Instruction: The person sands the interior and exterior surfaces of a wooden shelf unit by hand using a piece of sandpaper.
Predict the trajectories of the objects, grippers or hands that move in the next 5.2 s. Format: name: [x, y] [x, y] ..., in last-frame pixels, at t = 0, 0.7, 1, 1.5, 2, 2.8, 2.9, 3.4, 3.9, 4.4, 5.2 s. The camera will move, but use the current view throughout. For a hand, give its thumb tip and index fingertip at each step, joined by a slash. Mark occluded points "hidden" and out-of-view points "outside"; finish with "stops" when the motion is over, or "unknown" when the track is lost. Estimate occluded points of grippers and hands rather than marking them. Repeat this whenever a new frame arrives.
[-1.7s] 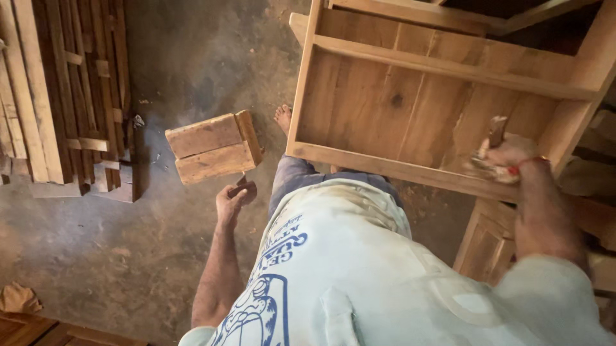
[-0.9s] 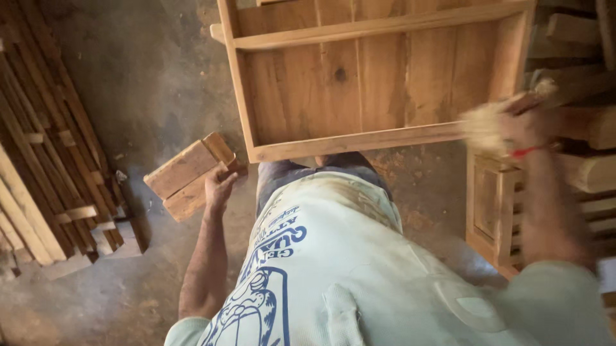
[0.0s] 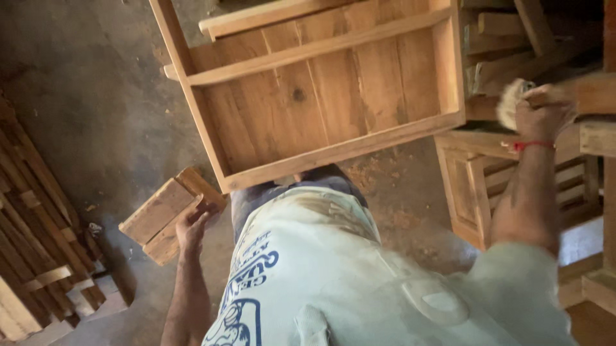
wooden-handled brush with pale bristles: [527, 99] [344, 129] [431, 108] [436, 92] [416, 57] [425, 55] [434, 71] [443, 43] [438, 76] [422, 102] [419, 101]
folded brown sandpaper piece: [205, 210] [209, 225] [215, 233] [207, 202] [204, 213] [202, 226] [198, 211] [202, 207] [206, 208] [207, 206] [200, 209]
left hand: [207, 212]/[204, 212] [211, 226]/[206, 227] [216, 232]/[213, 236] [206, 206]/[202, 206] [204, 214]/[199, 213] [204, 226]/[198, 224] [199, 217]/[193, 213] [202, 211]/[198, 213] [206, 213]/[202, 213] [206, 210]/[202, 211] [200, 211]/[196, 210]
right hand: [490, 126]/[493, 119] [346, 131]/[339, 127] [429, 117]/[423, 112] [434, 89]/[444, 85] [411, 63]/[413, 65] [426, 66]/[424, 72] [427, 83]/[425, 87] [435, 62]/[438, 59] [432, 69]/[438, 74] [409, 90]/[413, 91] [420, 105]/[421, 94]

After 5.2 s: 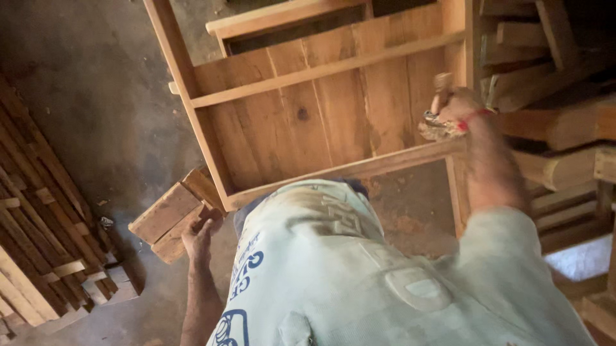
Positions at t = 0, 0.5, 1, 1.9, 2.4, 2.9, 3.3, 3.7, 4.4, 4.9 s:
wooden-handled brush with pale bristles: [435, 113] [467, 33] [365, 4] [537, 110] [473, 93] [423, 59] [245, 111] [509, 69] [277, 85] [303, 63]
folded brown sandpaper piece: [211, 216] [209, 208] [221, 223] [208, 220] [205, 216] [209, 209] [218, 233] [220, 250] [206, 228] [209, 223]
left hand: [211, 219]/[206, 217] [210, 211]/[207, 212] [222, 225]/[218, 222] [211, 219]/[207, 218] [204, 215]/[201, 216] [209, 215]/[206, 216] [220, 237]/[217, 237] [221, 251]/[220, 251] [209, 234]/[205, 238] [211, 232]/[208, 233]
right hand: [436, 118]/[438, 106] [469, 49]/[472, 49] [366, 16]/[366, 15] [466, 81]/[470, 77] [515, 89]/[523, 83] [402, 64]/[408, 57] [268, 114]/[266, 108] [500, 45]/[504, 42] [325, 54]/[319, 53] [335, 38]/[341, 38]

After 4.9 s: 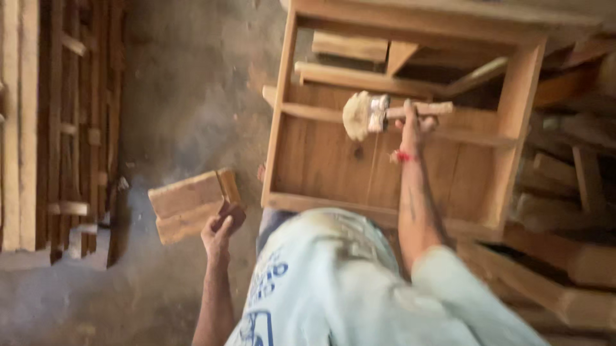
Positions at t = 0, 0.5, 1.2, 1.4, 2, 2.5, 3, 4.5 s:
wooden-handled brush with pale bristles: [381, 113] [383, 116] [430, 137] [427, 142] outside outside outside hidden
folded brown sandpaper piece: [232, 213] [235, 215] [240, 200] [261, 163] [323, 98] [317, 93] [317, 78] [295, 172]
left hand: [230, 222]/[227, 222] [233, 221]/[230, 224] [240, 207]/[238, 208] [264, 169]/[261, 174] [324, 104]/[321, 94] [322, 101]/[317, 104] [320, 86]/[317, 77] [287, 179]/[296, 170]
right hand: [410, 106]/[415, 107] [428, 108]/[426, 111] [454, 179]/[451, 172] [435, 191]/[431, 187] [468, 43]/[457, 45] outside [382, 83]/[376, 88] [324, 194]/[319, 190]

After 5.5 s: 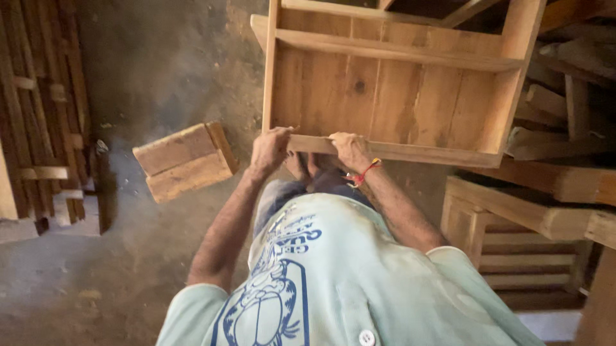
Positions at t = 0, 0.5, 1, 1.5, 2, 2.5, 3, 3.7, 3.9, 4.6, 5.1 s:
folded brown sandpaper piece: [292, 130] [278, 113] [247, 124] [243, 117] [249, 104] [247, 102] [251, 108] [245, 106] [243, 102] [244, 103] [245, 108]
folded brown sandpaper piece: [325, 143] [383, 135] [325, 96] [318, 101] [315, 82] [316, 74] [307, 107] [304, 105] [328, 62] [348, 63] [353, 83]
left hand: [285, 142]/[291, 133] [279, 125]/[280, 113] [250, 122]/[249, 123] [246, 116]/[244, 118] [252, 108]/[253, 111] [255, 110]/[255, 109] [252, 111]/[254, 113] [247, 107]/[250, 110] stops
right hand: [343, 146]/[339, 143] [383, 141]/[381, 134] [323, 103]/[322, 91] [319, 111]/[313, 88] [311, 91]/[311, 91] [312, 90]/[313, 89] [304, 110]/[304, 103] [310, 115]/[309, 102] [324, 86]/[325, 73] [350, 86]/[349, 67] [356, 89]/[354, 73]

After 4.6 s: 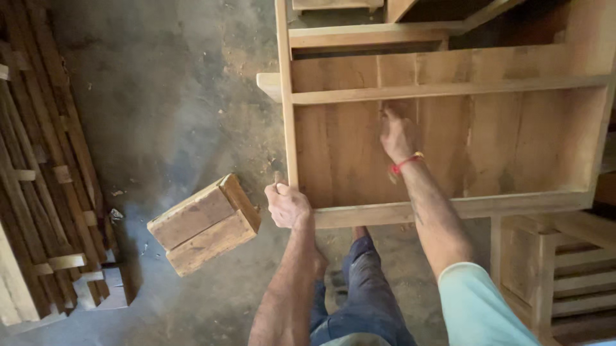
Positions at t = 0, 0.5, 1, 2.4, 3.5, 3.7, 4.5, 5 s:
folded brown sandpaper piece: [276, 179] [278, 183] [276, 178] [278, 181] [273, 180] [272, 184] [281, 159] [435, 131]
folded brown sandpaper piece: [386, 111] [398, 137] [404, 132] [421, 149] [445, 146] [443, 111] [556, 154] [537, 157]
left hand: [281, 186]/[282, 185] [280, 188]/[281, 188] [279, 185]/[277, 185] [278, 182]/[277, 182] [276, 181]/[274, 183] [274, 183]/[273, 187] [289, 172]/[281, 158] [422, 148]/[447, 135]
right hand: [391, 136]/[387, 116] [402, 143]/[398, 126] [405, 141]/[399, 123] [411, 129]/[410, 116] [442, 146]/[439, 132] [436, 129]/[437, 112] [543, 164]/[550, 152] [533, 166]/[537, 160]

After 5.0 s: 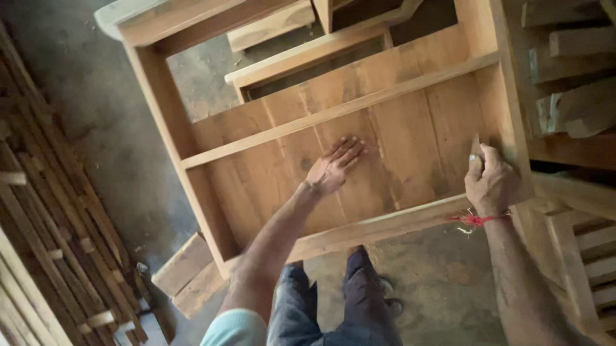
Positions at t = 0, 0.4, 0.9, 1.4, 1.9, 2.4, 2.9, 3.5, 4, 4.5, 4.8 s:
folded brown sandpaper piece: [352, 149] [365, 162] [350, 140] [368, 173] [378, 143] [390, 144] [388, 144] [410, 169] [412, 100] [420, 146] [418, 134]
folded brown sandpaper piece: [476, 146] [476, 147] [474, 145] [471, 146] [472, 143] [464, 143] [462, 139] [456, 143] [452, 143] stops
left hand: [346, 169]/[363, 151] [357, 174]/[379, 162] [347, 161]/[366, 150] [366, 175]/[385, 166] [379, 158]/[395, 149] [386, 164]/[402, 144] [394, 160]/[404, 150] [404, 139]/[415, 127] [404, 126]/[421, 112] [416, 150]/[431, 137] [413, 159]/[430, 149]
right hand: [475, 157]/[478, 149] [474, 158]/[479, 154] [469, 155]/[474, 152] [470, 153]/[474, 150] [469, 150]/[471, 147] [463, 151]/[467, 148] [462, 147]/[465, 145] [456, 153]/[458, 153] [451, 156]/[453, 158] stops

